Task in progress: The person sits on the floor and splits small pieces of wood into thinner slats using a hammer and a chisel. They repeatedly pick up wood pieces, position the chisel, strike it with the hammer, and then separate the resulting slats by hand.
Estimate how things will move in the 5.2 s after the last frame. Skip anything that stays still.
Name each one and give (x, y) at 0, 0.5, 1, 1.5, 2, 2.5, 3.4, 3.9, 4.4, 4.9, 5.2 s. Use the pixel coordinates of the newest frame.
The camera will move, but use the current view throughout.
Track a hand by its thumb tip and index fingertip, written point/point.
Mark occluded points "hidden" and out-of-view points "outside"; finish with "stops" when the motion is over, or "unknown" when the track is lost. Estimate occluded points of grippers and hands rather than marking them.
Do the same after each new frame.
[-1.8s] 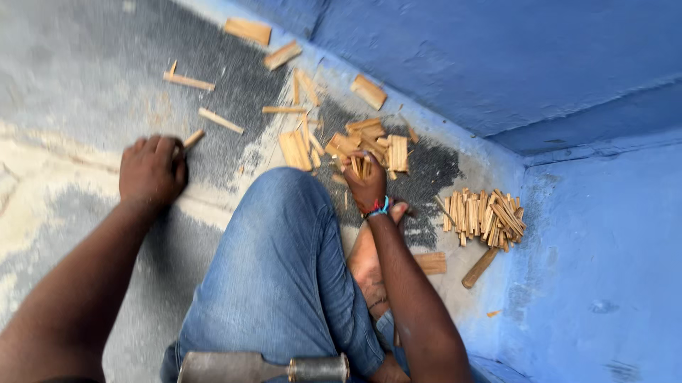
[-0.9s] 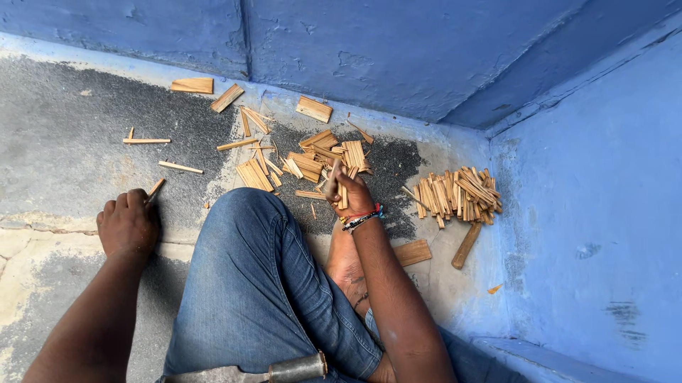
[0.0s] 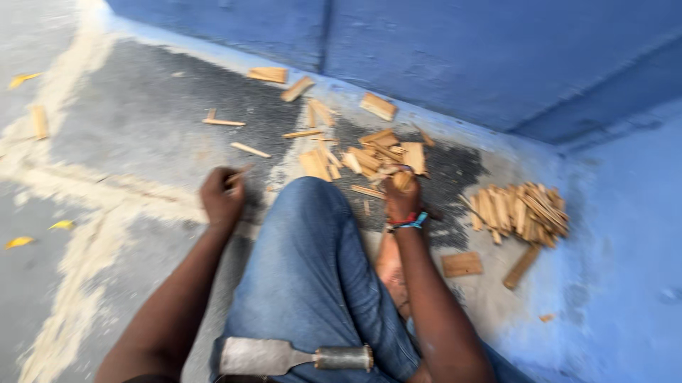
bundle of thin wooden slats: (402, 181) (402, 183) (408, 184) (404, 181) (391, 183) (390, 184) (394, 187) (391, 183) (394, 187) (393, 194) (399, 193)
short tan wooden stick: (239, 174) (274, 159) (266, 139) (256, 118) (334, 153) (340, 163) hidden hidden hidden hidden hidden
pale thin wooden stick: (250, 150) (250, 150) (250, 150) (273, 123) (346, 132) (354, 149) (366, 155) hidden hidden hidden hidden
left hand: (239, 176)/(235, 175) (271, 156)/(269, 160) (238, 140)/(239, 129) (274, 132)/(271, 125) (344, 127)/(347, 115) (350, 147)/(358, 134) (358, 163)/(367, 156) (366, 174)/(369, 168) (390, 172)/(381, 154) (300, 138)/(293, 124) (301, 147)/(298, 142)
right hand: (384, 176)/(390, 167) (386, 177)/(392, 168) (391, 177)/(399, 168) (387, 177)/(395, 168) (375, 179)/(383, 171) (373, 182)/(379, 171) (382, 181)/(386, 171) (376, 180)/(383, 170) (406, 165)/(383, 165) (391, 175)/(389, 166) (397, 175)/(394, 166)

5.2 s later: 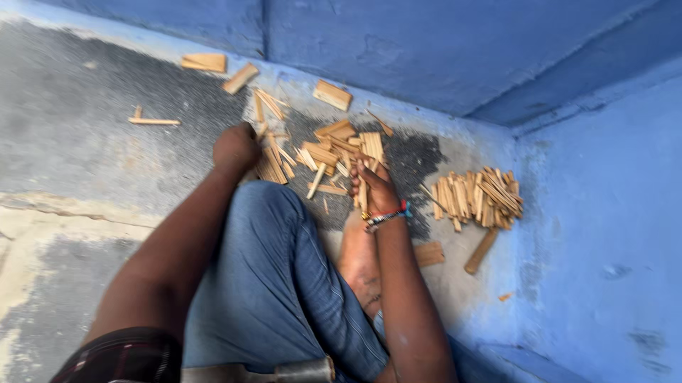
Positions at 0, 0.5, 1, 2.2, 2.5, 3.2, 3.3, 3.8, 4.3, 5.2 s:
narrow tan wooden slat: (260, 134) (327, 126) (360, 165) hidden hidden hidden hidden hidden hidden hidden
left hand: (256, 144)/(252, 139) (315, 128)/(320, 125) (334, 166)/(338, 159) (317, 170)/(313, 164) (332, 154)/(331, 148) (337, 169)/(332, 157) (336, 162)/(330, 155) (336, 164)/(336, 153) (332, 162)/(328, 148) (331, 191)/(328, 185)

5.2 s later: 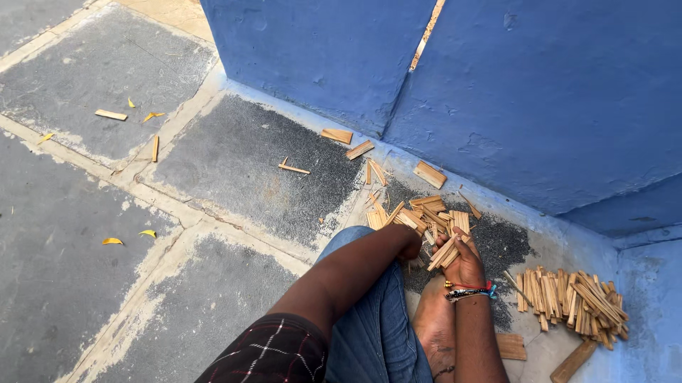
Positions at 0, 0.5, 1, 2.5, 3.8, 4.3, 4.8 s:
bundle of thin wooden slats: (447, 251) (450, 251) (452, 257) (446, 252) (440, 239) (446, 243) (440, 234)
long thin wooden stick: (294, 169) (294, 169) (294, 169) (440, 219) hidden hidden hidden
left hand: (414, 254)/(411, 249) (408, 234)/(403, 224) (359, 167)/(361, 161) (426, 208)/(424, 208) (422, 215)/(450, 238) (447, 235)/(443, 238) (444, 244)/(437, 231)
right hand: (457, 239)/(455, 227) (462, 237)/(458, 226) (466, 241)/(459, 230) (459, 239)/(453, 228) (431, 232)/(444, 225) (451, 236)/(443, 231) (470, 233)/(439, 223)

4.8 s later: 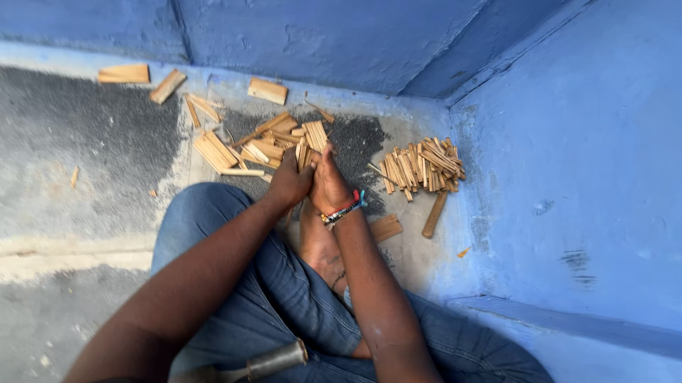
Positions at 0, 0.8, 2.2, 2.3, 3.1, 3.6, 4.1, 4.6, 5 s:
bundle of thin wooden slats: (305, 155) (245, 129) (301, 157) (305, 162) (328, 171) stops
left hand: (312, 164)/(303, 151) (257, 127)/(254, 132) (305, 166)/(306, 167) (308, 166)/(310, 167) (307, 161)/(304, 161) (306, 159)/(306, 165) (309, 164)/(312, 161) (313, 165)/(310, 164) (302, 156)/(305, 164)
right hand: (333, 145)/(300, 142) (288, 204)/(286, 200) (319, 158)/(317, 159) (315, 161)/(316, 162) (328, 156)/(324, 155) (324, 160)/(325, 160) (317, 161)/(313, 157) (328, 158)/(321, 151) (332, 163)/(327, 154)

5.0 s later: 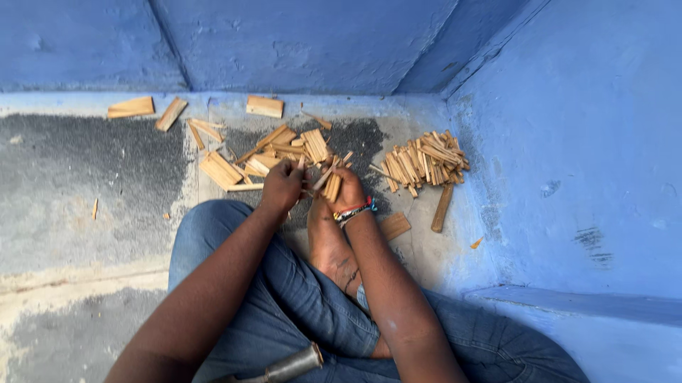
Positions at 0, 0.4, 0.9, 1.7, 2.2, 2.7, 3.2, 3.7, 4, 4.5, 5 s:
bundle of thin wooden slats: (331, 182) (308, 179) (279, 163) (299, 177) (304, 192) (305, 192) (306, 187) (319, 188) (323, 179) (444, 126) (457, 135)
left hand: (303, 167)/(306, 174) (303, 165)/(308, 175) (288, 158)/(293, 164) (313, 177)/(312, 182) (325, 188)/(323, 177) (322, 188)/(321, 177) (315, 177)/(314, 177) (313, 185)/(323, 179) (303, 179)/(309, 166) (309, 168)/(309, 166) (302, 172)/(303, 172)
right hand: (333, 171)/(328, 162) (305, 186)/(305, 169) (299, 184)/(299, 158) (291, 217)/(301, 148) (301, 219)/(294, 161) (299, 216)/(295, 164) (303, 189)/(312, 154) (314, 172)/(303, 173) (315, 175)/(310, 166) (437, 132)/(450, 122) (450, 141)/(464, 137)

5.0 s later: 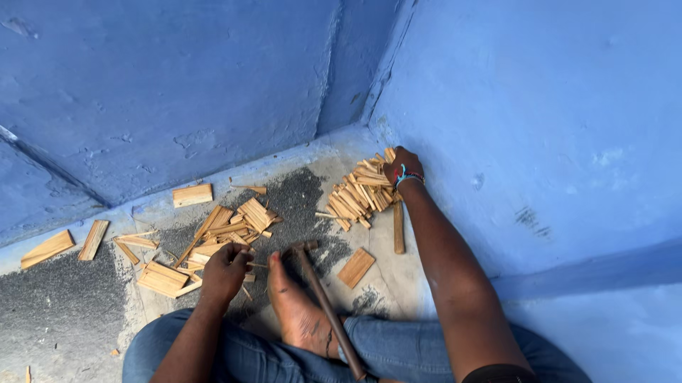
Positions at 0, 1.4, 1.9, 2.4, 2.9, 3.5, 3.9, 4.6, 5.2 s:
flat brown wood piece: (218, 217) (218, 217) (225, 215) (214, 212) (210, 206) (211, 215) stops
wide grooved wood piece: (255, 214) (255, 214) (255, 214) (255, 214) (255, 214) (255, 214) (255, 214) (245, 214) (229, 232)
left hand: (244, 252)/(247, 250) (201, 236)/(200, 233) (216, 227)/(210, 218) (213, 220)/(212, 212) (206, 217)/(195, 208) (208, 228)/(187, 218) (251, 222)/(259, 204) (242, 215)/(236, 208) (215, 239)/(219, 229)
right hand: (384, 166)/(396, 157) (260, 299)/(253, 271) (261, 306)/(254, 291) (261, 306)/(255, 293) (255, 303)/(251, 288) (256, 303)/(252, 286) (258, 302)/(253, 287) (256, 300)/(254, 292) (252, 294)/(251, 285)

